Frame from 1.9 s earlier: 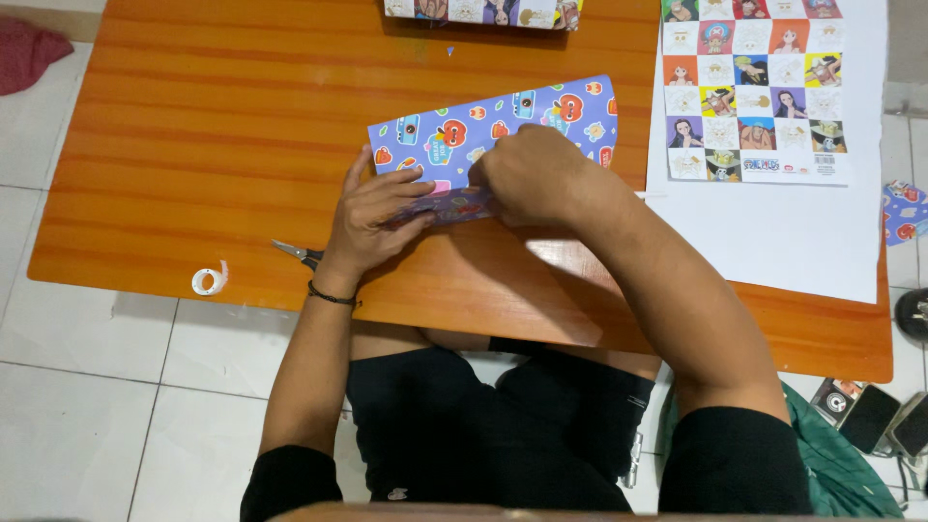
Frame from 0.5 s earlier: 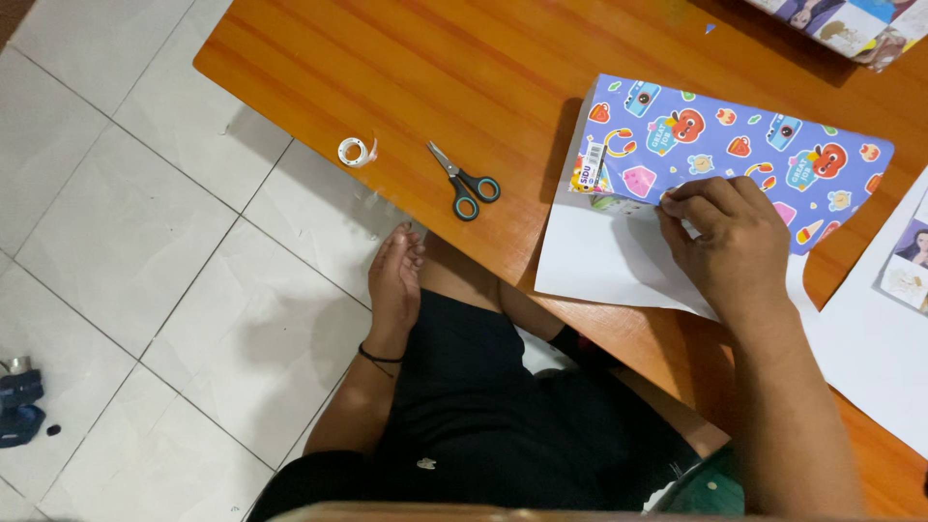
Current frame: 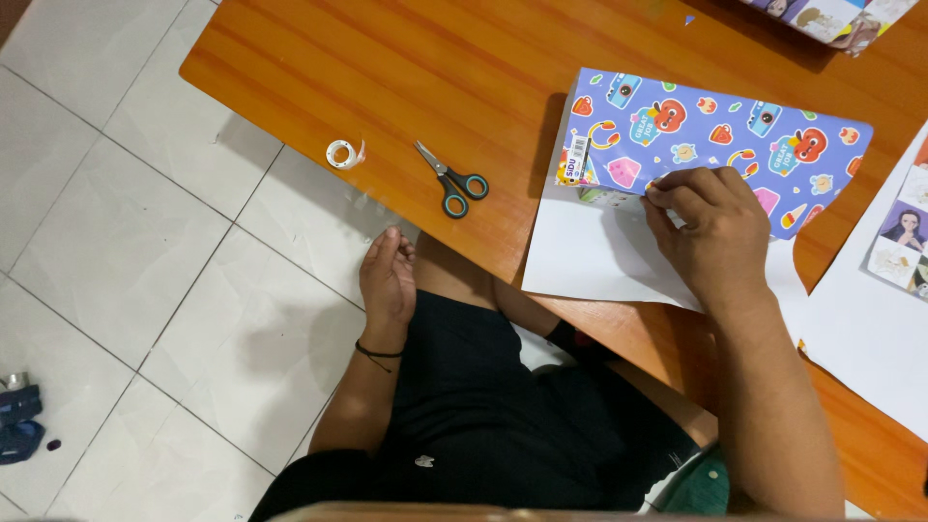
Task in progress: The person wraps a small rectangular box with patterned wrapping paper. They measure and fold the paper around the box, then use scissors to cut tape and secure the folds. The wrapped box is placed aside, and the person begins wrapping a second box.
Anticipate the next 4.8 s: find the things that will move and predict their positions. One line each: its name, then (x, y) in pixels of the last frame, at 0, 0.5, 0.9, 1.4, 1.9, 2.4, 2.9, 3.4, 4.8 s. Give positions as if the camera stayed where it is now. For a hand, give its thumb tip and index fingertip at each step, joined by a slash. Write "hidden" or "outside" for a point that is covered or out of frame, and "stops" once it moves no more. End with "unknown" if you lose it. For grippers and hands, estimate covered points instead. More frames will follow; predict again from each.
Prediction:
purple patterned wrapping paper: (693, 177) (693, 177) (694, 181) (704, 197) (726, 192) (727, 194) (727, 194) (739, 199) (725, 202)
strip of clear tape: (396, 223) (397, 223) (397, 214) (637, 213) (661, 195) (660, 203) (668, 206) (672, 206) (656, 205)
left hand: (391, 232)/(398, 231) (394, 229)/(398, 230) (398, 226)/(402, 225) (611, 238)/(605, 227) (644, 196)/(646, 191) (641, 198)/(645, 198) (635, 202)/(650, 139) (647, 197)/(650, 167) (632, 195)/(633, 159)
right hand: (650, 199)/(657, 199) (656, 201)/(654, 197) (655, 203)/(655, 197) (683, 221)/(669, 198) (686, 221)/(688, 191) (666, 215)/(677, 204) (682, 230)/(699, 203) (685, 219)/(716, 203) (671, 230)/(688, 223)

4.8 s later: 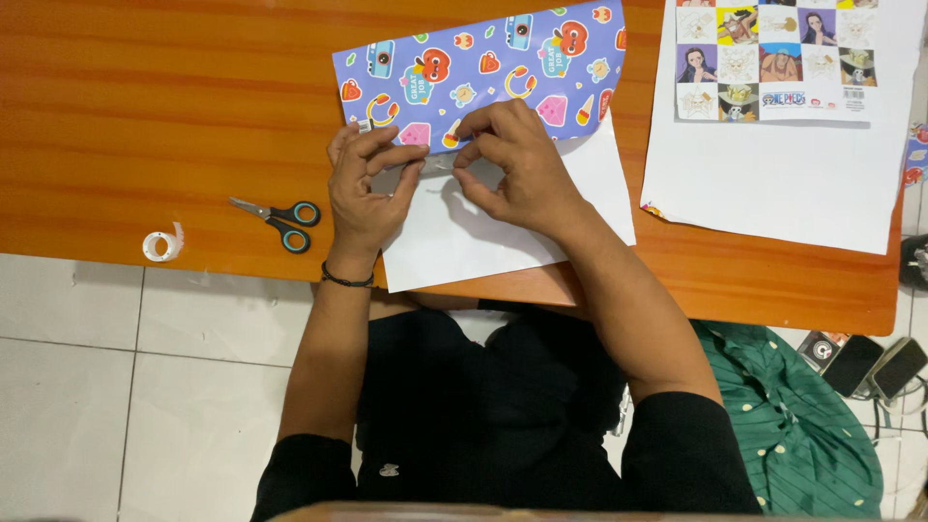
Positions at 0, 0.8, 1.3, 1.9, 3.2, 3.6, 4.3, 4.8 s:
purple patterned wrapping paper: (486, 130) (461, 152) stops
black and teal scissors: (276, 219) (276, 219) (276, 219) (276, 219) (279, 230) (298, 235) (315, 299) (309, 298)
left hand: (420, 161)/(392, 132) (334, 280)/(310, 258) (278, 313)/(270, 293) (280, 304)/(286, 301) stops
right hand: (463, 176)/(468, 163) (397, 271)/(393, 263) (267, 294)/(262, 280) (264, 294)/(245, 289) (284, 256)/(266, 239) (318, 254)/(302, 226) (320, 304)/(339, 314) (317, 306)/(326, 310)

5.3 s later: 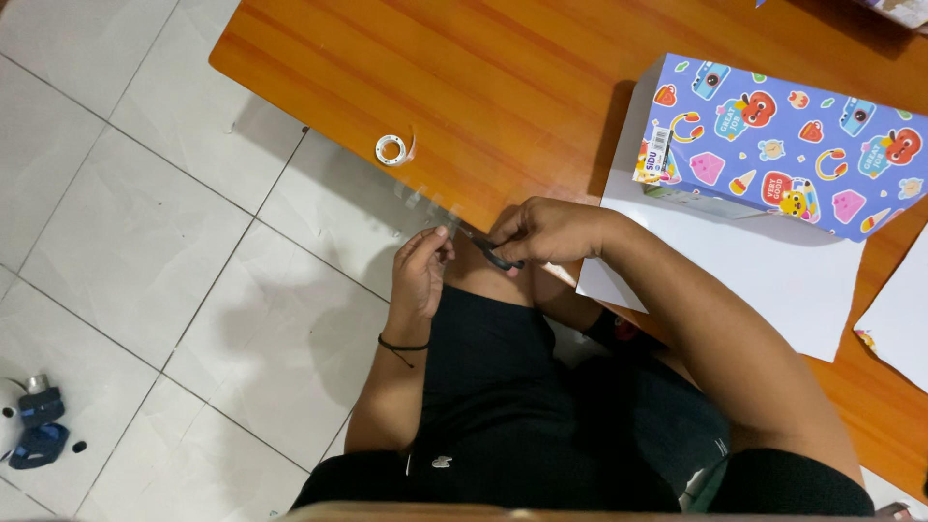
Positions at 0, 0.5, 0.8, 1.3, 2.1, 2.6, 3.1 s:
purple patterned wrapping paper: (763, 194) (763, 194) (763, 194) (763, 194) (763, 194) (757, 180) (753, 178)
black and teal scissors: (486, 246) (490, 257) (543, 203) stops
strip of clear tape: (450, 223) (445, 235) (445, 259) (504, 258) (611, 222) (685, 197) (681, 185)
left hand: (442, 231)/(446, 234) (443, 240)/(450, 241) (446, 263)/(445, 261) (490, 265)/(492, 264) (601, 236)/(605, 214) (676, 181)/(679, 172) (674, 180)/(684, 172)
right hand: (498, 260)/(498, 267) (513, 271)/(504, 261) (557, 233)/(561, 209) (526, 265)/(521, 252) (742, 234)/(756, 222) (691, 220)/(695, 215) (682, 200)/(688, 193)

